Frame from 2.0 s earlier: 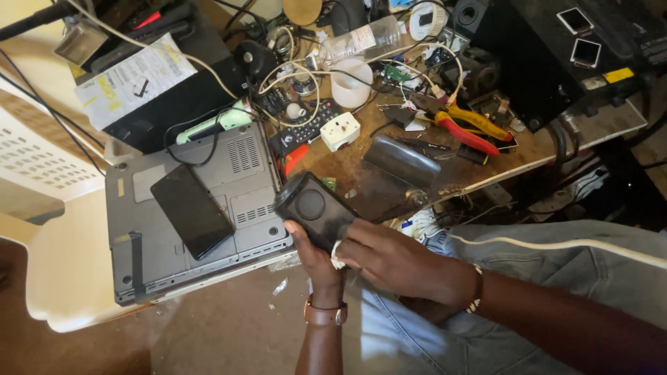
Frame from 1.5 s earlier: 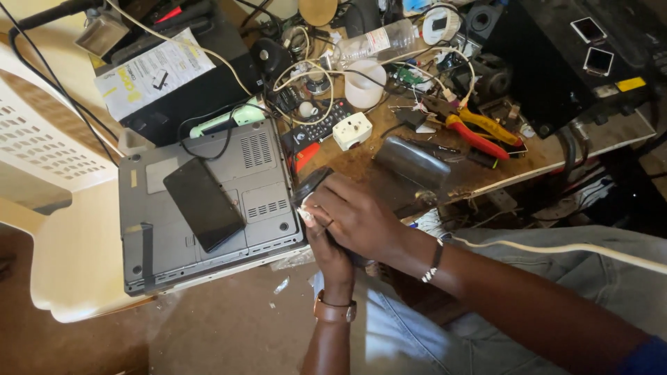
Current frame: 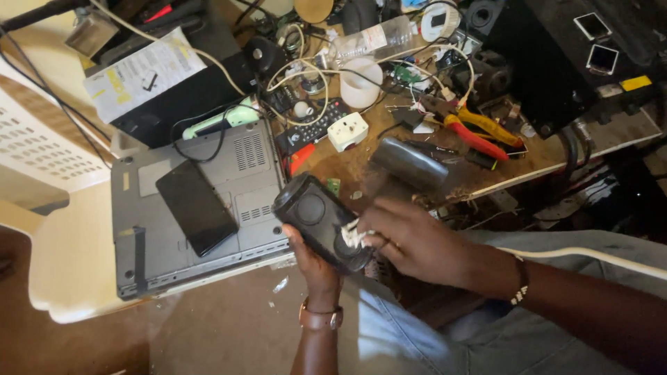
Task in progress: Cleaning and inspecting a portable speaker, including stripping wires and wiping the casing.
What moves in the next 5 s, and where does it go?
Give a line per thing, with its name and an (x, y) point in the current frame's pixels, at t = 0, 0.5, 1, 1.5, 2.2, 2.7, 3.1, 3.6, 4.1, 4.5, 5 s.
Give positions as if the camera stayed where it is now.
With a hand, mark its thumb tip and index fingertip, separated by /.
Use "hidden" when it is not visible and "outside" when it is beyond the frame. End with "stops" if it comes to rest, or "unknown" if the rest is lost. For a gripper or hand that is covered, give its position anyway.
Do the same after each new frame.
black portable speaker: (323, 223) (321, 222) (324, 226) (327, 222) (334, 218) (323, 218) (322, 218) (347, 230) (336, 236) (327, 241) (321, 242)
crumpled white wiping cloth: (354, 234) (362, 229) (359, 236) (354, 231) (359, 236) (365, 242) (368, 228) (365, 189) (369, 205) (373, 193) (383, 117)
green circuit board: hidden hidden hidden hidden hidden hidden hidden hidden (361, 186) (353, 196) (348, 201)
left hand: (283, 227)/(306, 192) (278, 225)/(308, 188) (293, 226)/(313, 195) (299, 224)/(311, 197) (311, 222)/(307, 195) (299, 226)/(297, 196) (291, 226)/(301, 193) (310, 233)/(332, 207) (299, 233)/(316, 209) (294, 238)/(310, 211) (294, 237)/(306, 218)
right hand: (365, 236)/(360, 231) (373, 230)/(358, 216) (367, 238)/(363, 235) (365, 243)/(358, 240) (365, 240)/(368, 243) (388, 252)/(376, 249) (376, 243)/(379, 234) (374, 203)/(369, 196) (381, 203)/(373, 195) (385, 203)/(381, 193) (407, 173)/(396, 157)

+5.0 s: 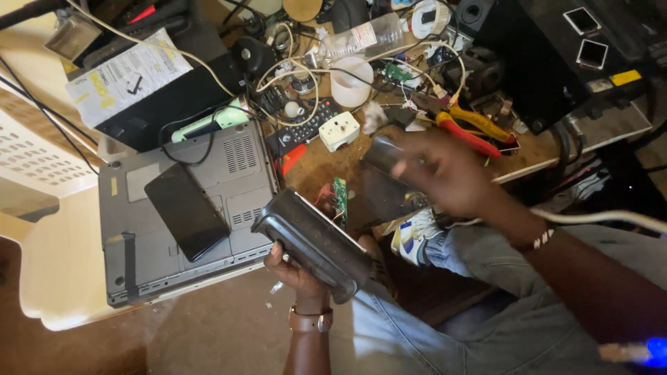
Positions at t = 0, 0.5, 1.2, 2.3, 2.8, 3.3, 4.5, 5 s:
black portable speaker: (313, 245) (335, 197) (303, 226) (334, 236) (335, 223) (341, 222) (326, 222) (330, 230)
curved black speaker cover: (388, 156) (388, 156) (391, 173) (317, 165) stops
green circuit board: (340, 202) (370, 173) (279, 249) (295, 257) (309, 251) (322, 254) (321, 271) (315, 279)
black-handled screwdriver: hidden hidden hidden hidden (382, 222) (379, 226) (366, 302) (366, 281)
left hand: (286, 240)/(298, 221) (304, 230)/(301, 183) (276, 236)/(308, 205) (284, 238)/(361, 212) (302, 242)/(309, 229) (305, 245)/(316, 232) (277, 239)/(333, 198) (274, 243)/(345, 205)
right hand: (398, 173)/(387, 157) (347, 246)/(361, 204) (404, 200)/(409, 151) (397, 201)/(366, 174) (391, 232)/(375, 215) (377, 241)/(369, 215) (355, 295)/(348, 285) (345, 315)/(331, 303)

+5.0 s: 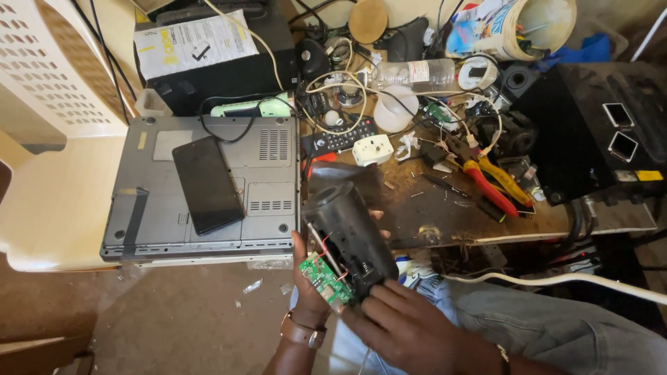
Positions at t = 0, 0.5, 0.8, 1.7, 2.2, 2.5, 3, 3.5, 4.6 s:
black portable speaker: (349, 237) (346, 239) (340, 220) (354, 233) (340, 235) (340, 231) (333, 223) (342, 217) (347, 217)
green circuit board: (325, 281) (325, 282) (338, 256) (392, 213) (354, 223) (357, 225) (351, 211) (368, 210) (373, 210)
black-handled screwdriver: (378, 296) (383, 276) (386, 265) (420, 230) (409, 227) (420, 272) (382, 265) (366, 261) (375, 250)
left hand: (292, 235)/(369, 218) (296, 234)/(364, 208) (314, 245)/(310, 216) (320, 225)/(348, 198) (314, 226)/(345, 204) (317, 227)/(324, 181) (306, 223)/(336, 198) (321, 218)/(312, 183) (328, 215)/(306, 182)
right hand: (351, 323)/(338, 308) (346, 326)/(344, 312) (385, 265)/(381, 244) (411, 227)/(404, 233) (417, 238)/(404, 230) (407, 280)/(401, 268) (382, 274)/(378, 267) (359, 274)/(382, 277) (357, 280)/(371, 277)

